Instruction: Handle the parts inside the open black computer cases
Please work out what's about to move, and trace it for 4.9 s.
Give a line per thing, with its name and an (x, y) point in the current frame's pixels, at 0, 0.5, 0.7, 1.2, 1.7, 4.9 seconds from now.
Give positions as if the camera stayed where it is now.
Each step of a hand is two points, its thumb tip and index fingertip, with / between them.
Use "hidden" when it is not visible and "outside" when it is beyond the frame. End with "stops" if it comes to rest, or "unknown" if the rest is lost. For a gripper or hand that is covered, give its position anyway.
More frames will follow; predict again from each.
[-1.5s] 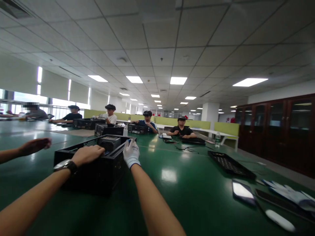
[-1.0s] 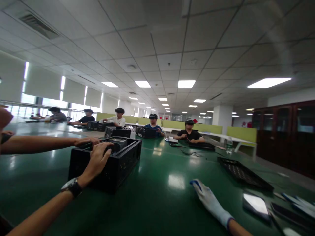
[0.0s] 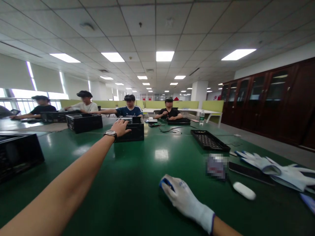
open black computer case with blue fan: (129, 129) (129, 126) (129, 127) (88, 180) (44, 230) hidden
open black computer case: (85, 123) (85, 123) (85, 123) (85, 123) (85, 123) (99, 136)
left hand: (131, 130)/(129, 124) (133, 127)/(129, 125) (132, 128)/(129, 127) (109, 171)/(106, 165) (97, 184)/(107, 165) unknown

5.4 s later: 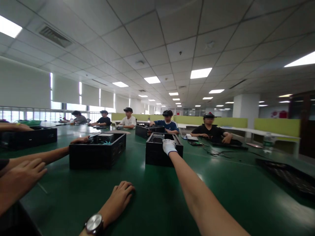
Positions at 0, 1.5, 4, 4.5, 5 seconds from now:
open black computer case: (164, 149) (200, 225) (105, 168) (90, 150) (90, 150)
open black computer case with metal drive bays: (149, 130) (149, 130) (149, 130) (173, 153) (167, 153)
left hand: (129, 194)/(135, 191) outside/(226, 220) (92, 168)/(101, 160) (170, 157)/(168, 151) (167, 146)/(165, 144)
right hand: (161, 147)/(163, 145) outside/(264, 231) unknown

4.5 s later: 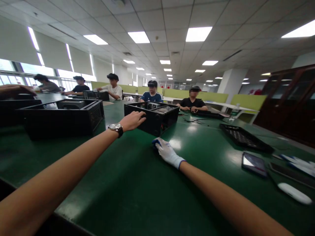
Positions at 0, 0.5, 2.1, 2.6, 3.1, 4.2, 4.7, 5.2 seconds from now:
open black computer case with metal drive bays: (152, 118) (152, 117) (153, 154) (137, 157) (139, 147) (130, 151) (120, 133) (114, 122)
left hand: (144, 118)/(144, 114) (146, 112)/(144, 110) unknown
right hand: (157, 146)/(152, 145) (169, 138)/(166, 140) (151, 132)/(150, 133) (125, 134)/(130, 135) (142, 135)/(141, 130) (194, 137)/(191, 131) (171, 140)/(171, 139) (197, 157)/(190, 151)

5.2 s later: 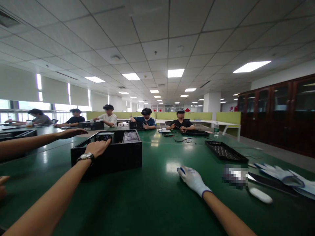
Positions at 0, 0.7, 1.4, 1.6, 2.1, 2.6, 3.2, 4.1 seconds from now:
open black computer case with metal drive bays: (108, 151) (62, 162) stops
open black computer case: (136, 125) (136, 125) (136, 125) (136, 125) (136, 138) (136, 138) (134, 141) (129, 180)
left hand: (109, 141)/(106, 144) (123, 170)/(129, 165) (119, 169)/(123, 164) (121, 170)/(124, 160) (129, 139)/(129, 134) (132, 137)/(129, 135) (134, 140)/(131, 141) (125, 190)/(144, 168)
right hand: (184, 175)/(178, 170) (187, 180)/(177, 174) (188, 182)/(177, 175) (187, 181)/(177, 175) (181, 185)/(173, 177) (180, 197)/(171, 186) (177, 181)/(177, 179) (194, 189)/(190, 183)

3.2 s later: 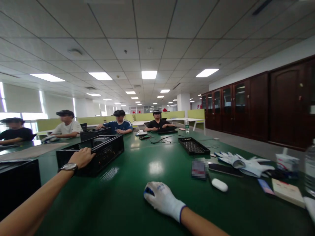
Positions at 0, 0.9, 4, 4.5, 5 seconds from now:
open black computer case: (93, 154) outside (33, 189) outside outside
left hand: (96, 152)/(92, 153) outside/(100, 191) unknown
right hand: (145, 194)/(147, 190) (163, 199)/(160, 192) (63, 220)/(63, 198) outside/(81, 226) outside

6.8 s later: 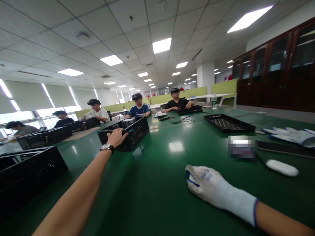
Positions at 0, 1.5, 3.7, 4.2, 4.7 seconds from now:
open black computer case with blue fan: (124, 133) (80, 222) (97, 204) (78, 210) (66, 159)
left hand: (128, 133)/(125, 131) (107, 211)/(134, 176) (61, 226)/(95, 188) outside/(58, 222) (110, 178)/(119, 166)
right hand: (198, 189)/(187, 185) (203, 169)/(190, 166) outside/(181, 194) unknown

